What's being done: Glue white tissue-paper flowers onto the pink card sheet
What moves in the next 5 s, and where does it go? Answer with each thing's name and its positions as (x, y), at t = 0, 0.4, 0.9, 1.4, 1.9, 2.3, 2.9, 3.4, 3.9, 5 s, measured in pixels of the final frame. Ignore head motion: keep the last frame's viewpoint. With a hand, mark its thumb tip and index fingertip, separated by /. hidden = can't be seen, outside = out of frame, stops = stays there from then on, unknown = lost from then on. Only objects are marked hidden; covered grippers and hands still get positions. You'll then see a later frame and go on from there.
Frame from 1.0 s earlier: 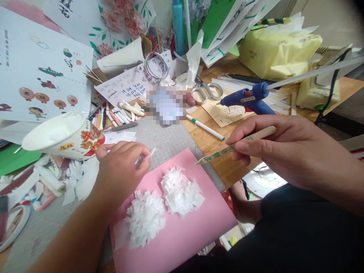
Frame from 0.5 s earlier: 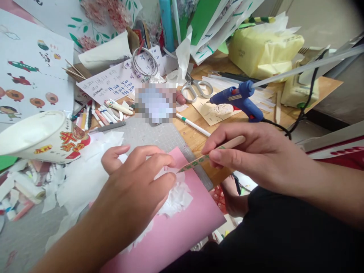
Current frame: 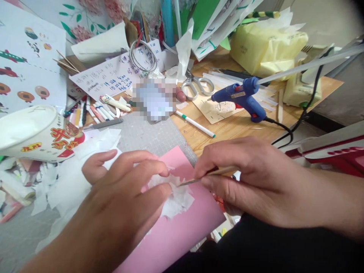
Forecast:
wooden craft stick with green print: (208, 176) (199, 198) (193, 157) (194, 171) (200, 178) (177, 178) (171, 177) (172, 177) (164, 157) (149, 191)
pink card sheet with white tissue flowers: (168, 220) (168, 220) (168, 220) (159, 224) (154, 231) (131, 230) (128, 222) stops
left hand: (151, 188)/(165, 195) (147, 183)/(157, 184) (154, 187)/(157, 188) (160, 197)/(167, 189) (144, 195)/(153, 176) (125, 171)/(133, 161) (91, 169)/(97, 169) (132, 170)/(141, 178) (136, 179)/(143, 189) (135, 177)/(142, 183)
right hand: (209, 183)/(205, 196) (193, 211)/(195, 229) (181, 149)/(211, 165) (188, 158)/(211, 170) (189, 179)/(211, 183) (169, 183)/(176, 189) (168, 185)/(164, 196) (164, 188)/(175, 198) (153, 161)/(163, 169) (157, 207)/(156, 205)

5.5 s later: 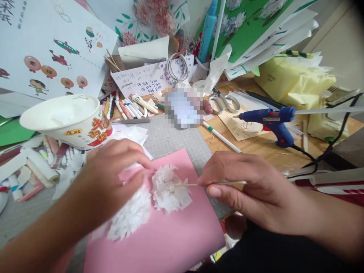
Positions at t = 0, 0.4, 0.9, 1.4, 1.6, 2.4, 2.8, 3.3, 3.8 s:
wooden craft stick with green print: (208, 184) (214, 189) (216, 189) (218, 189) (223, 182) (213, 189) (235, 156) (237, 164) (233, 163)
small white tissue piece: hidden (120, 154) (110, 152) (176, 184) (174, 183) (172, 181) hidden hidden hidden
left hand: (140, 167)/(144, 173) (122, 155)/(127, 151) (122, 152)/(122, 157) (164, 173)/(168, 183) (162, 177)/(164, 190) (160, 187)/(167, 198) (95, 153)/(99, 157) (116, 158)/(115, 164) (171, 161)/(172, 167)
right hand: (206, 192)/(202, 197) (209, 201)/(205, 207) (210, 203)/(209, 210) (210, 196)/(207, 204) (214, 186)/(211, 192) (199, 196)/(197, 206) (226, 155)/(222, 162) (231, 165)/(225, 167) (220, 164)/(221, 170)

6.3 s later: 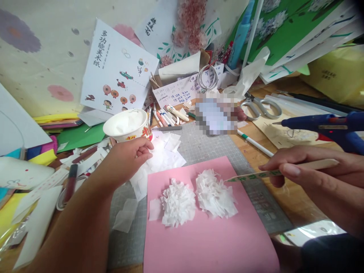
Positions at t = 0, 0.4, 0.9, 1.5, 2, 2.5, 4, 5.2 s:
wooden craft stick with green print: hidden (281, 172) (282, 167) (259, 168) (251, 161) (244, 160) (247, 157) (253, 152)
left hand: (150, 153)/(151, 153) (154, 149)/(156, 148) (205, 163)/(208, 168) (209, 172)/(216, 178) (198, 171)/(198, 172) (195, 208)/(198, 173) (197, 209)/(205, 174) (199, 210)/(205, 173)

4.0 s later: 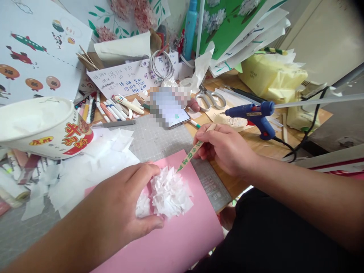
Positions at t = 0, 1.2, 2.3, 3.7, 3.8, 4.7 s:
wooden craft stick with green print: (196, 148) (200, 143) (204, 142) (167, 144) (179, 130) (219, 104)
left hand: (155, 213)/(160, 173) (157, 213)/(161, 171) (155, 206)/(158, 171) (152, 210)/(156, 175) (150, 208)/(155, 172) (135, 170)/(140, 168)
right hand: (194, 138)/(198, 145) (200, 131)/(202, 137) (199, 135)/(204, 147) (176, 162)/(176, 167) (180, 152)/(178, 157) (224, 128)/(213, 131)

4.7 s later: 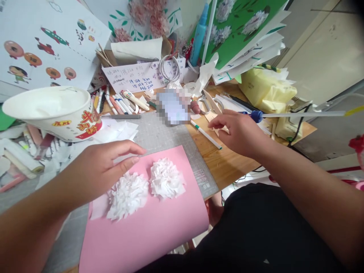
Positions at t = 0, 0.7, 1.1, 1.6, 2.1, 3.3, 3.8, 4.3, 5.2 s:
wooden craft stick with green print: (216, 108) (255, 152) (223, 167) (209, 169) (214, 165) (212, 163) (239, 210) (222, 180) (207, 152)
left hand: (139, 155)/(142, 156) (156, 196)/(163, 160) (143, 194)/(157, 160) (140, 194)/(157, 163) (141, 201)/(160, 166) (138, 171)/(152, 178) (141, 187)/(160, 190) (152, 187)/(166, 168) (100, 207)/(105, 207)
right hand: (219, 129)/(209, 131) (238, 164)/(231, 151) (219, 175)/(220, 168) (198, 178)/(207, 171) (209, 172)/(212, 164) (207, 167)/(209, 167) (229, 219)/(200, 229) unknown

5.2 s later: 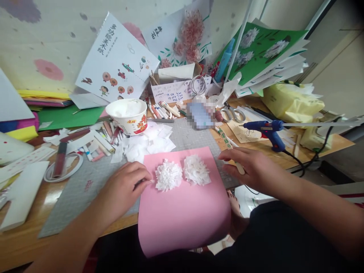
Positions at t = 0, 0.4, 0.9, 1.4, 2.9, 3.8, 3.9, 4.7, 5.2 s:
wooden craft stick with green print: (230, 149) (231, 158) (225, 162) (235, 138) (243, 135) (236, 139) (234, 139) (249, 133) (235, 146)
pink card sheet with white tissue flowers: (184, 197) (184, 197) (180, 194) (194, 178) (209, 161) (201, 177) stops
small white tissue piece: hidden hidden hidden hidden hidden hidden hidden (151, 151) (157, 155)
left hand: (148, 180)/(149, 182) (122, 154)/(125, 156) (150, 156)/(147, 160) (161, 136)/(153, 144) (139, 145)/(143, 150) (150, 150)/(147, 154) (149, 149)/(145, 152) (151, 143)/(144, 150) (161, 149)/(159, 155)
right hand: (226, 164)/(218, 162) (227, 170)/(222, 170) (221, 176)/(214, 173) (225, 151)/(230, 151) (237, 142)/(238, 144) (227, 151)/(227, 152) (227, 150)/(226, 151) (233, 148)/(231, 140) (226, 156)/(219, 152)

